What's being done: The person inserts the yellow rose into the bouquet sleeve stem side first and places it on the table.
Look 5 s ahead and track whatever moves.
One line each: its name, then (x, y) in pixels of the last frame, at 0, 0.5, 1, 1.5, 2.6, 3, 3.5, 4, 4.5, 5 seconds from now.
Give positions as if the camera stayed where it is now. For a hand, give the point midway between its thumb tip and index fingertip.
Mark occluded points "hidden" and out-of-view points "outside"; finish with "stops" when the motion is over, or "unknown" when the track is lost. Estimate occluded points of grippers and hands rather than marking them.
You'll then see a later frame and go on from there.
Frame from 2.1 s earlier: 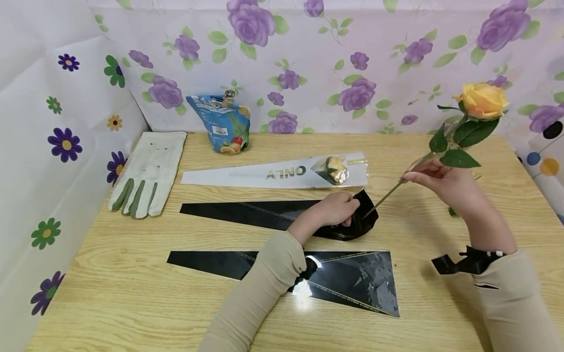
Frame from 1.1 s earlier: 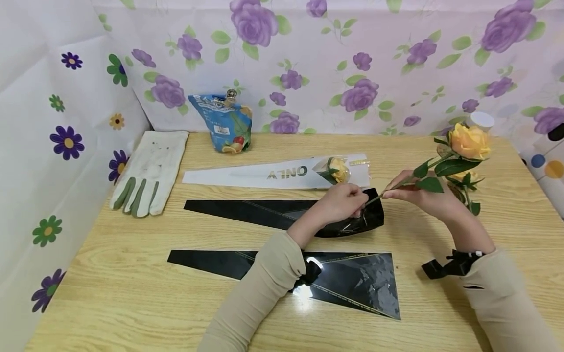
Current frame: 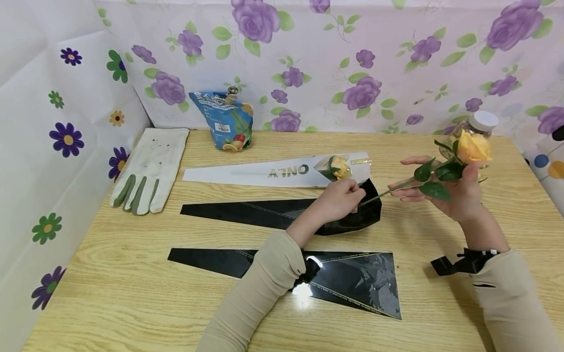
yellow rose: (449, 166) (444, 165) (428, 168) (437, 169) (412, 182) (397, 192) (384, 200) (382, 204) (378, 207) (375, 211)
left hand: (356, 196) (359, 196) (358, 190) (358, 192) (366, 194) (367, 194) (366, 194) (366, 195) (372, 195) (373, 197)
right hand: (423, 162) (414, 161) (399, 160) (439, 145) (417, 173) (398, 187) (380, 195) (388, 195) (384, 197) (388, 211)

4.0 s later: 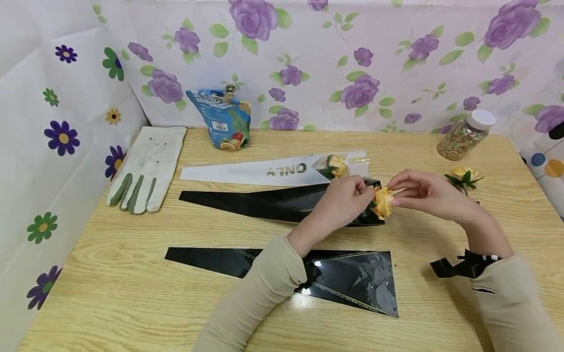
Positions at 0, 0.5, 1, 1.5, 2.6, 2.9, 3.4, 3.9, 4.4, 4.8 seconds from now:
yellow rose: (380, 202) (375, 205) (372, 210) hidden (346, 210) stops
left hand: (364, 194) (369, 193) (371, 196) (374, 198) (333, 208) (311, 212) (308, 212) (304, 210) (310, 209) (333, 247)
right hand: (385, 194) (382, 195) (385, 210) (373, 215) (368, 215) (362, 209) (368, 204) (373, 216) (382, 227) (394, 241)

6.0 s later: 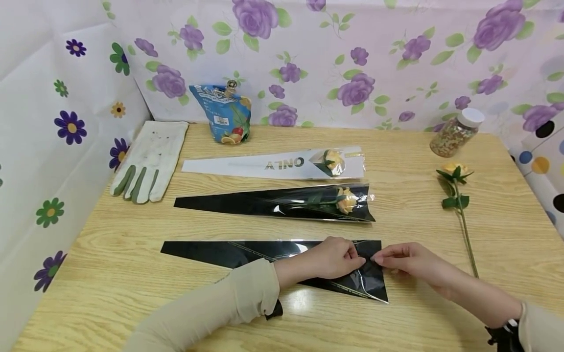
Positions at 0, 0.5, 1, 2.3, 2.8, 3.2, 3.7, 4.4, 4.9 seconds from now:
black bouquet sleeve: (286, 256) (285, 257) (285, 250) (285, 246) stops
left hand: (354, 261) (358, 260) (361, 254) (350, 243) (352, 246) stops
right hand: (368, 257) (365, 248) (360, 244) (364, 245) (372, 245) (365, 246) (391, 238) (453, 219) (459, 223)

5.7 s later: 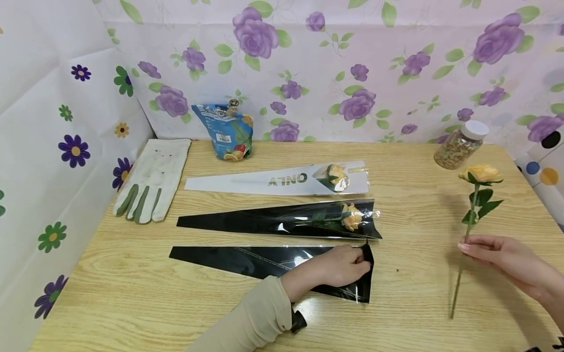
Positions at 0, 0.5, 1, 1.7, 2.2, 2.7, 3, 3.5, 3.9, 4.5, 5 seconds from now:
yellow rose: (475, 198) (485, 174) (479, 170) (489, 217) (486, 245) (464, 258) (461, 255) (461, 254) (435, 255) (431, 246) (427, 250)
left hand: (357, 265) (357, 265) (355, 265) (356, 266) (363, 260) (368, 260) (364, 257) (361, 255) (368, 258) (365, 252) (368, 258)
right hand: (450, 243) (429, 231) (409, 224) (412, 249) (397, 255) (378, 259) (391, 251) (418, 234) (394, 239) (430, 232) (434, 231)

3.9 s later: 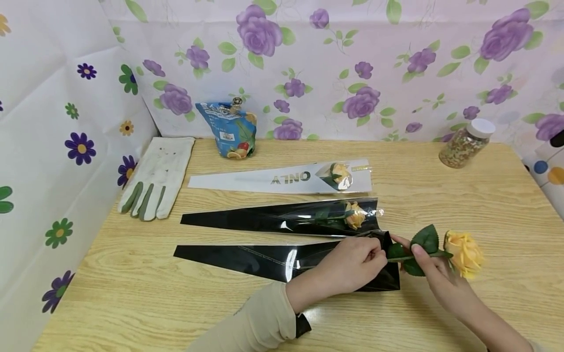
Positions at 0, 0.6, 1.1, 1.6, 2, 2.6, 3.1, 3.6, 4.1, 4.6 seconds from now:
yellow rose: (439, 254) (435, 246) (431, 250) (413, 251) (407, 253) (398, 259) (402, 266) hidden hidden hidden
left hand: (371, 257) (368, 251) (371, 257) (372, 260) (373, 260) (378, 254) (380, 261) (392, 266) (381, 260) (383, 263)
right hand: (397, 238) (435, 231) (438, 231) (413, 233) (404, 237) (395, 252) (406, 260) (390, 264) (395, 265) (393, 279)

